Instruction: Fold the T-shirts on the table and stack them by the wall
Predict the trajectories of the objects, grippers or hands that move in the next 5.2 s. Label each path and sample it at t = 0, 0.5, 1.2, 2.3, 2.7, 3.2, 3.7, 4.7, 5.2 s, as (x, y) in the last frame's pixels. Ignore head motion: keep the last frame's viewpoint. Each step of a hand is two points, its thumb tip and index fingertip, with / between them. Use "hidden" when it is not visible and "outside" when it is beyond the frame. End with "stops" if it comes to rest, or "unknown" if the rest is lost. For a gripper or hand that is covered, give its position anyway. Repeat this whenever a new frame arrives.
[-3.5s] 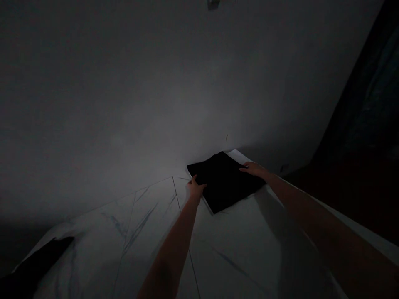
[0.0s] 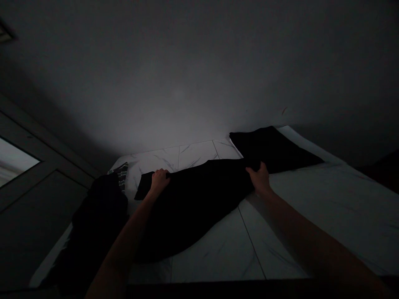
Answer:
black T-shirt: (190, 203) (194, 210) (213, 212) (100, 56) hidden hidden hidden (192, 180) (197, 194)
left hand: (168, 177)/(169, 174) (186, 198)/(191, 193) (204, 168)/(221, 167) (83, 62)/(72, 65) (77, 117)/(70, 116) (85, 150)/(87, 150) (57, 128)/(69, 130) (169, 149)/(168, 146) (173, 154)/(168, 150)
right hand: (247, 167)/(252, 162) (220, 184)/(221, 185) (216, 194)/(210, 192) (238, 37)/(237, 45) (237, 70)/(229, 80) (255, 94)/(256, 102) (272, 60)/(273, 82) (214, 141)/(215, 139) (208, 150)/(210, 143)

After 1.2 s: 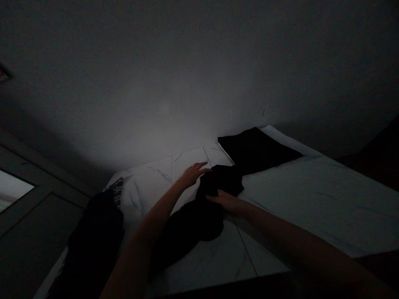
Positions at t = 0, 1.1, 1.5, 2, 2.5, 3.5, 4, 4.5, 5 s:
black T-shirt: (196, 216) hidden hidden hidden hidden (183, 188) (189, 201) stops
left hand: (195, 175)/(211, 172) (71, 96)/(62, 101) (67, 143)/(61, 143) (75, 172)/(77, 172) (49, 155)/(60, 155) (162, 160)/(161, 157) (167, 164)/(161, 161) (159, 252)/(161, 234) (145, 263)/(152, 251)
right hand: (202, 198)/(200, 198) (201, 63)/(202, 68) (199, 91)/(198, 97) (213, 109)/(220, 114) (216, 86)/(227, 99) (204, 147)/(205, 145) (199, 157)/(201, 150) (233, 230)/(222, 215) (252, 241)/(243, 232)

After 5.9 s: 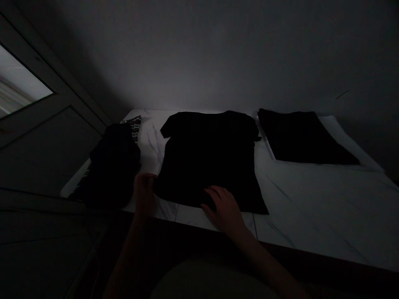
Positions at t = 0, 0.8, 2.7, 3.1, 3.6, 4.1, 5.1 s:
black T-shirt: (210, 159) (209, 161) (207, 162) (209, 160) (213, 158) (204, 169) (204, 169)
left hand: (150, 177)/(152, 177) (194, 203)/(191, 184) (149, 180)/(156, 179) (178, 113)/(179, 110) (186, 110)/(183, 110) (197, 125)/(195, 117) (154, 187)/(158, 182)
right hand: (205, 202)/(203, 191) (254, 196)/(248, 188) unknown

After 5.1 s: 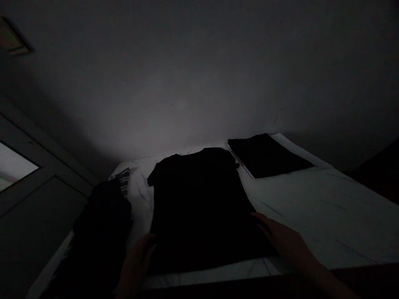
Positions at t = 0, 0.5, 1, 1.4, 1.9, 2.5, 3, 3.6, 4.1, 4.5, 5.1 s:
black T-shirt: (201, 209) (201, 209) (193, 193) (192, 194) (195, 194) (203, 198) (193, 194) (193, 195) (195, 197) (200, 205) (216, 211)
left hand: (151, 245)/(155, 237) (198, 194)/(202, 184) (224, 157)/(221, 151) (226, 156)/(220, 150) (228, 158)/(226, 153) (181, 151)/(183, 147) (160, 161)/(159, 161) (150, 168)/(148, 165) (151, 193)/(147, 189) (160, 207)/(154, 207) (185, 226)/(188, 215)
right hand: (258, 225)/(250, 214) (245, 169)/(240, 170) (226, 157)/(225, 155) (230, 148)/(231, 148) (234, 154)/(230, 151) (193, 163)/(188, 163) (168, 167)/(169, 162) (167, 167)/(169, 161) (166, 167)/(167, 162) (151, 177)/(148, 173) (186, 156)/(182, 156)

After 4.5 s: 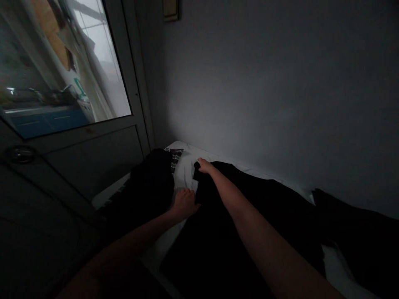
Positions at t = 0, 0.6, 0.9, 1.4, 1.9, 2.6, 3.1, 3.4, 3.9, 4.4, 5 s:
black T-shirt: (240, 237) (261, 263) (260, 263) (259, 263) (254, 252) (254, 252) (261, 255) (268, 258) (264, 260) (246, 250) (251, 247)
left hand: (199, 205)/(192, 199) (223, 252)/(229, 242) (220, 266)/(230, 252) outside (240, 182)/(238, 175) (237, 176)/(240, 170) (316, 215)/(313, 207) (333, 226)/(334, 221) unknown
right hand: (198, 168)/(197, 162) (248, 171)/(242, 168) (255, 183)/(249, 180) (255, 180)/(249, 180) (228, 188)/(235, 179) (243, 193)/(247, 185) (318, 288)/(309, 258) outside/(322, 285) outside/(294, 272) outside outside

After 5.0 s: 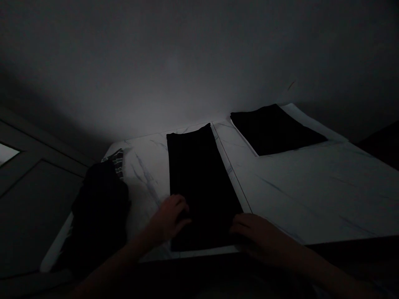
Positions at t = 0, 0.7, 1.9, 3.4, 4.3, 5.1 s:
black T-shirt: (199, 187) (205, 199) (202, 177) (202, 181) (196, 182) (200, 181)
left hand: (186, 217)/(188, 212) (180, 261)/(193, 262) (172, 166)/(170, 162) (177, 170)/(171, 164) (168, 159)/(166, 158) (183, 171)/(180, 159)
right hand: (246, 242)/(230, 235) (273, 251)/(251, 246) (217, 149)/(218, 144) (211, 159)/(214, 150) (210, 144)/(210, 138) (216, 158)/(216, 152)

